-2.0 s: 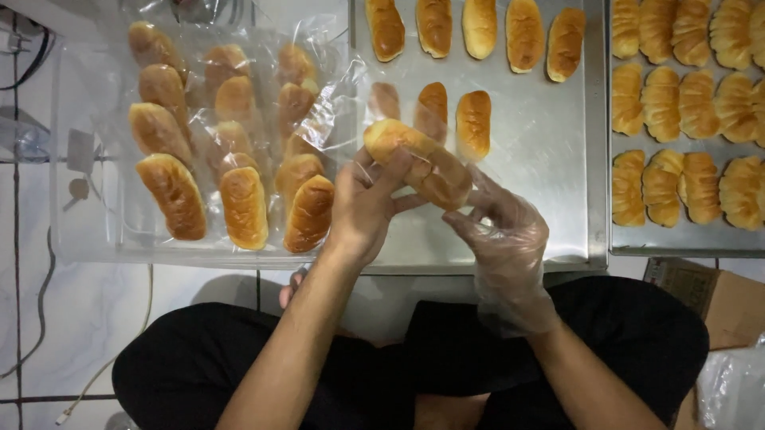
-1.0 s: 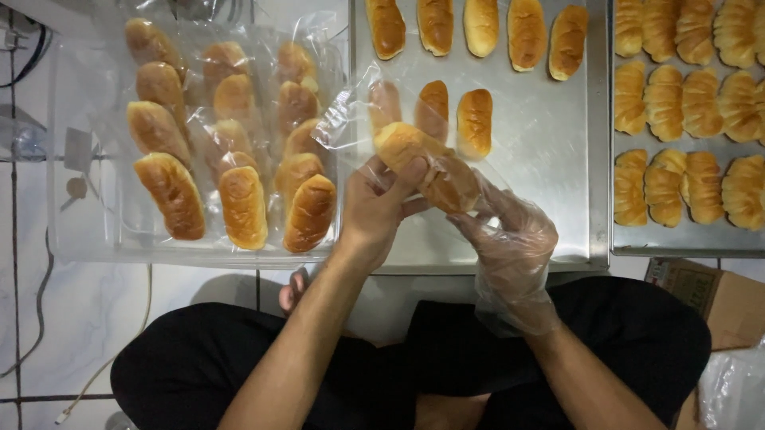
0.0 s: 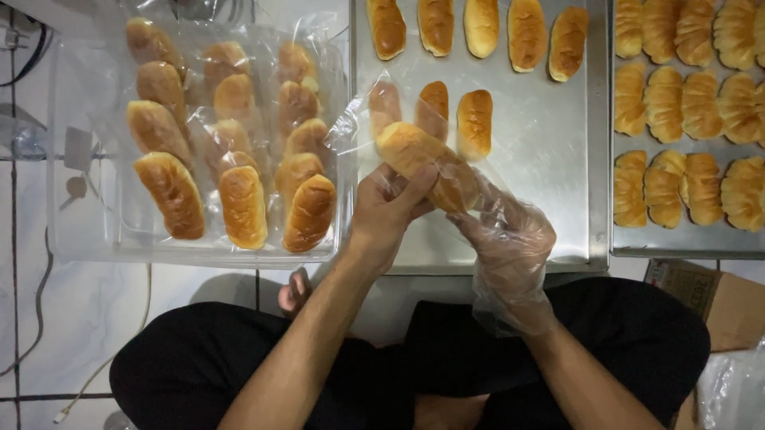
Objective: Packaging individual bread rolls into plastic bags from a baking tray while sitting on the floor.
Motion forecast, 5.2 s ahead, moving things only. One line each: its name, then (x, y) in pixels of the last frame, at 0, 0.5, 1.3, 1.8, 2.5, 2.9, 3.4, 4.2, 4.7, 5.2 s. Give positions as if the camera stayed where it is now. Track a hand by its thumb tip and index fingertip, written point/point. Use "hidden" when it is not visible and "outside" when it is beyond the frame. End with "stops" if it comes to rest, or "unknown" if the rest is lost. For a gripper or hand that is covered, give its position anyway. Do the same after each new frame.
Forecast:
oblong golden bread roll: (429, 165) (416, 158) (413, 167) (414, 168) (420, 166) (422, 167) (405, 153) (427, 167) stops
clear plastic bag: (410, 147) (412, 145) (407, 144) (408, 146) (413, 145) (413, 145) (398, 138) (407, 146) stops
left hand: (431, 170)/(433, 159) (425, 168)/(413, 144) (406, 151)/(407, 145) (416, 157)/(418, 143) (418, 164)/(421, 150) (428, 169)/(427, 160) (396, 154)/(401, 144) (416, 170)/(424, 156) (416, 170)/(423, 156) (422, 163)/(425, 146)
right hand: (444, 211)/(461, 197) (460, 201)/(468, 181) (465, 209)/(449, 216) (455, 195)/(427, 230) (440, 222)/(428, 227) (448, 185)/(431, 231) (453, 209)/(455, 187) (429, 218)/(464, 167) (430, 217)/(464, 176) (456, 212)/(453, 198)

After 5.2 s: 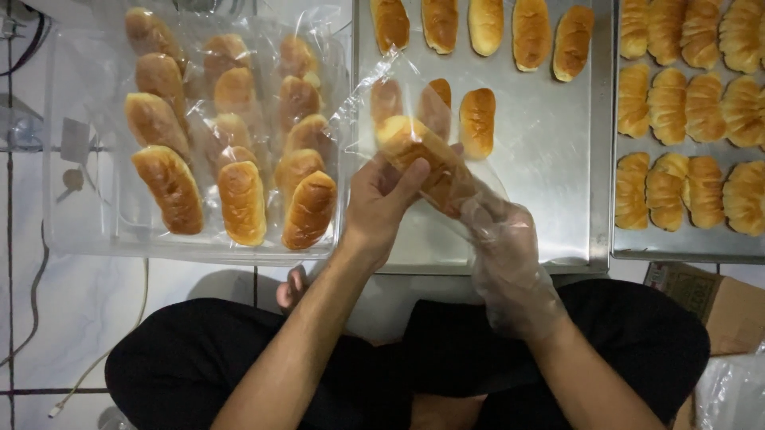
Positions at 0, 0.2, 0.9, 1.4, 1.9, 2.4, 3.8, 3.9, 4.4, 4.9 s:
oblong golden bread roll: (427, 165) (430, 167) (433, 165) (437, 165) (432, 163) (415, 171) (413, 161) (411, 159) (413, 164) (421, 170)
left hand: (427, 162)/(429, 145) (425, 164)/(429, 147) (439, 170)/(443, 150) (441, 172)/(449, 161) (440, 171)/(428, 146) (410, 155)/(417, 144) (404, 155)/(405, 145) (402, 153)/(405, 142) (404, 154)/(407, 141) (409, 158)/(417, 149)
right hand: (460, 212)/(457, 198) (451, 208)/(442, 219) (449, 209)/(426, 201) (446, 218)/(430, 196) (449, 218)/(439, 213) (470, 192)/(423, 204) (459, 199)/(450, 196) (450, 206)/(451, 188) (423, 222)/(452, 173) (411, 211)/(454, 182)

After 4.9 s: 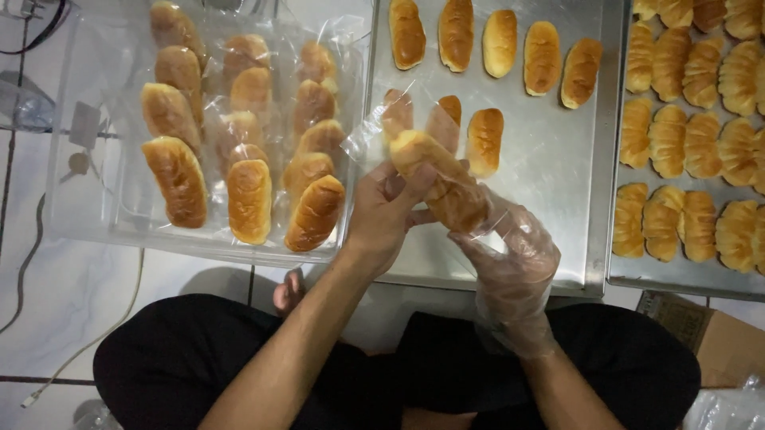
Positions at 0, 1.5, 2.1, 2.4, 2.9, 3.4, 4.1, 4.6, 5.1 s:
oblong golden bread roll: (440, 180) (447, 181) (451, 178) (442, 180) (444, 182) (447, 181) (447, 181) (421, 157) (414, 155)
clear plastic bag: (426, 164) (439, 169) (442, 168) (437, 168) (437, 170) (440, 170) (441, 170) (418, 148) (419, 151)
left hand: (430, 167)/(435, 160) (460, 192)/(457, 180) (473, 200)/(456, 171) (428, 166)/(435, 160) (444, 177)/(446, 164) (447, 180)/(448, 167) (457, 188)/(454, 170) (421, 163)/(422, 152) (407, 156)/(411, 141)
right hand: (428, 220)/(474, 195) (438, 213)/(479, 186) (439, 206)/(481, 189) (437, 205)/(479, 190) (434, 213)/(482, 186) (432, 213)/(481, 185) (434, 213)/(486, 184) (465, 218)/(475, 206) (521, 216)/(508, 195)

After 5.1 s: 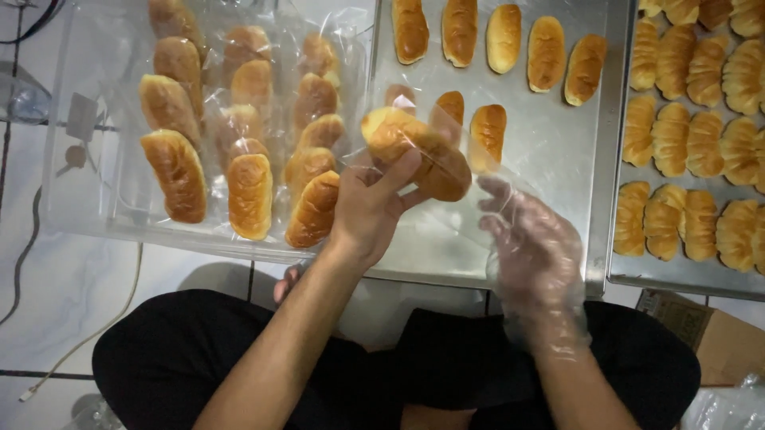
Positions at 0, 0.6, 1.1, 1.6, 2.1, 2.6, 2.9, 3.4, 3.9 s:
oblong golden bread roll: (417, 153) (431, 161) (464, 171) (475, 182) (489, 233) (472, 245) (470, 234) (473, 215) (483, 217)
clear plastic bag: (423, 149) (438, 154) (475, 168) (497, 180) (510, 221) (493, 227) (494, 212) (494, 186) (503, 193)
left hand: (410, 154)/(414, 139) (378, 139)/(420, 138) (399, 157)/(435, 150) (415, 151)/(444, 154) (453, 232)/(469, 207) (452, 280)/(459, 248) (446, 289)/(469, 231) (446, 276)/(474, 188) (462, 282)/(486, 186)
right hand: (525, 216)/(512, 194) (544, 189)/(532, 193) (589, 183)/(586, 180) (603, 177)/(594, 169) (593, 188)/(591, 195) (541, 208)/(536, 209) (562, 208)/(563, 200) (586, 176)/(583, 155) (554, 170)/(554, 180)

